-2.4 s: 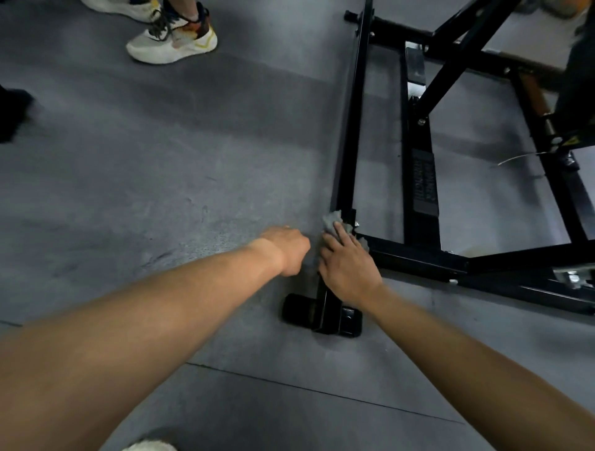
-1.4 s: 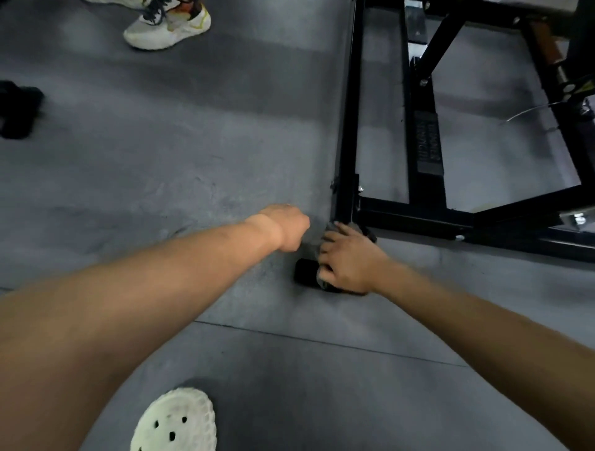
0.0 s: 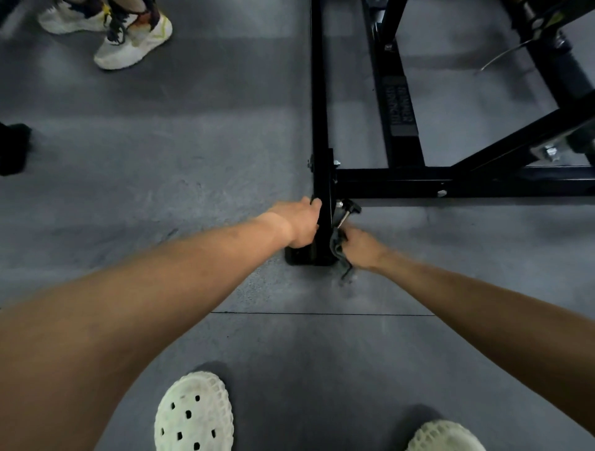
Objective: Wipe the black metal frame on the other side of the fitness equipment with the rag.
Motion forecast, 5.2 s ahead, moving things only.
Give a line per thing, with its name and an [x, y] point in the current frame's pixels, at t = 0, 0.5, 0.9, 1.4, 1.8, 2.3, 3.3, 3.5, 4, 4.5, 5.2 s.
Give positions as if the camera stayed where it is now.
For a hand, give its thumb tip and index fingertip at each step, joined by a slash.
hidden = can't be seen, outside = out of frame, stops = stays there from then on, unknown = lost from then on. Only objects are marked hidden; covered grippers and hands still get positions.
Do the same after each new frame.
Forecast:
grey rag: [340, 252] [356, 250] [349, 252] [324, 200] [318, 172] [314, 172] outside outside outside outside [398, 124]
left hand: [317, 223]/[314, 203] [328, 230]/[321, 196] [327, 231]/[322, 197] [298, 205]/[299, 197] [302, 188]/[301, 179] [293, 170]/[293, 166] outside outside outside outside [397, 78]/[397, 75]
right hand: [344, 243]/[339, 237] [362, 243]/[358, 240] [356, 246]/[355, 242] [328, 212]/[327, 203] [310, 201]/[304, 180] [309, 200]/[301, 173] outside outside outside outside [399, 135]/[382, 133]

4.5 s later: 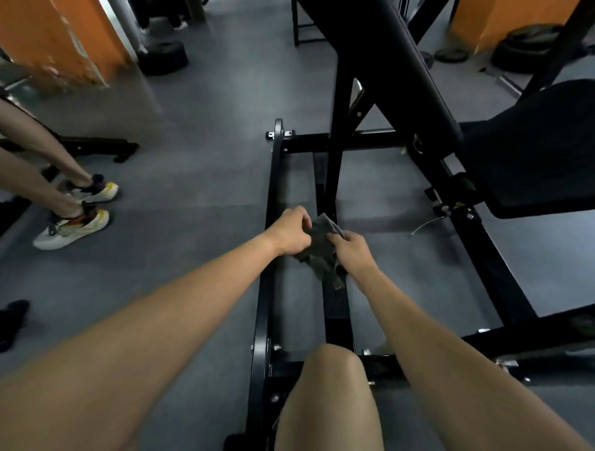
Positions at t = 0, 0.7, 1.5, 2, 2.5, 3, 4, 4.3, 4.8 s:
grey rag: [323, 249] [333, 308] [322, 330] [328, 283] [342, 257] [339, 252] [327, 247] [326, 239] [338, 245]
left hand: [303, 240]/[309, 229] [321, 282]/[324, 276] [317, 299]/[319, 292] [313, 280]/[314, 274] [312, 261]/[313, 254] [313, 252]/[313, 247] [308, 247]/[311, 243] [307, 247]/[309, 241] [315, 246]/[316, 240]
right hand: [329, 235]/[326, 245] [332, 322]/[321, 314] [327, 326]/[328, 318] [326, 306]/[323, 297] [334, 272]/[329, 257] [334, 267]/[331, 252] [317, 270]/[313, 267] [310, 264]/[307, 254] [323, 261]/[321, 252]

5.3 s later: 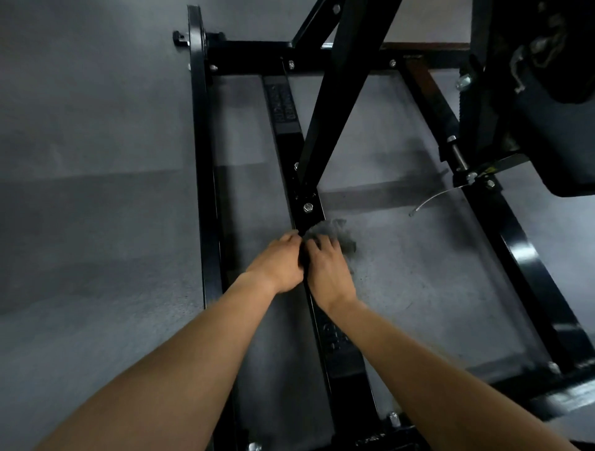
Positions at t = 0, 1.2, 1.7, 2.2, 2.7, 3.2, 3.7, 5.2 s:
grey rag: [332, 236] [324, 232] [354, 322] [356, 339] [334, 359] [237, 385] [222, 357] [213, 377]
left hand: [301, 267]/[302, 237] [313, 279]/[308, 238] [316, 341]/[318, 300] [328, 390]/[320, 355] [293, 388]/[285, 352] [206, 429]/[204, 385] [180, 418]/[179, 372] [168, 407]/[160, 375]
right hand: [317, 265]/[309, 250] [330, 238]/[330, 234] [354, 321]/[358, 319] [357, 351]/[361, 340] [349, 356]/[345, 344] [242, 393]/[243, 382] [221, 374]/[223, 362] outside/[197, 440]

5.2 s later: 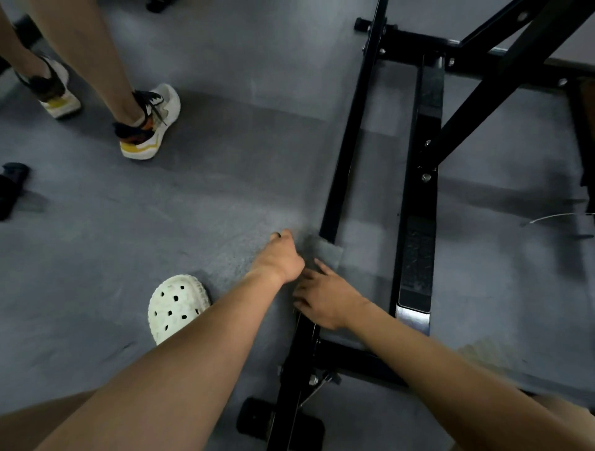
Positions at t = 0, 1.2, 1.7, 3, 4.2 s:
grey rag: [322, 254] [323, 260] [330, 253] [334, 231] [345, 153]
left hand: [292, 255]/[289, 238] [315, 265]/[316, 255] [320, 272]/[320, 264] [330, 229]/[319, 231] [341, 173]/[339, 173]
right hand: [298, 298]/[295, 290] [334, 268]/[326, 250] [337, 275]/[332, 260] [349, 250]/[351, 241] [344, 160]/[350, 158]

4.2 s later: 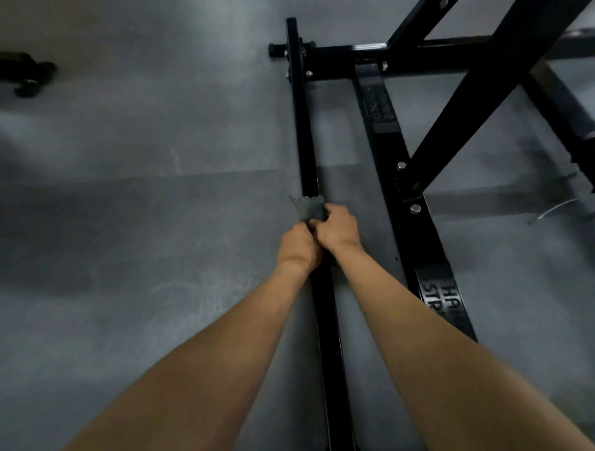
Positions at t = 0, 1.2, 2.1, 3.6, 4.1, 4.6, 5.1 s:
grey rag: [310, 209] [306, 203] [531, 202] outside outside outside outside
left hand: [313, 236]/[310, 233] [316, 223]/[313, 229] outside/[568, 84] outside outside outside outside
right hand: [312, 220]/[318, 212] [307, 214]/[323, 204] [560, 110]/[567, 123] outside outside outside outside

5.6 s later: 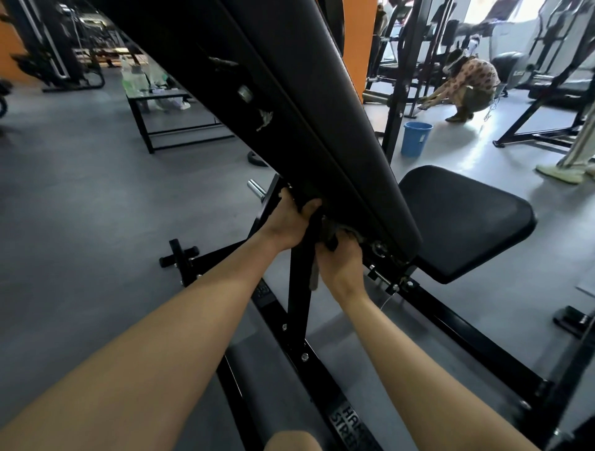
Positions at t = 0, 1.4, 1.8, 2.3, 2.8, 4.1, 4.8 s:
grey rag: [327, 240] [316, 258] [305, 273] [302, 233] [294, 241] [303, 244] [302, 259]
left hand: [317, 198]/[301, 192] [311, 206]/[303, 198] [304, 223]/[300, 204] [276, 244]/[280, 242] [275, 250]/[276, 243] [291, 249]/[298, 239] [289, 266]/[289, 268]
right hand: [314, 242]/[316, 233] [329, 230]/[310, 225] [318, 256]/[314, 239] [287, 226]/[319, 220] [288, 219]/[300, 229] [292, 242]/[295, 251] [294, 254]/[301, 253]

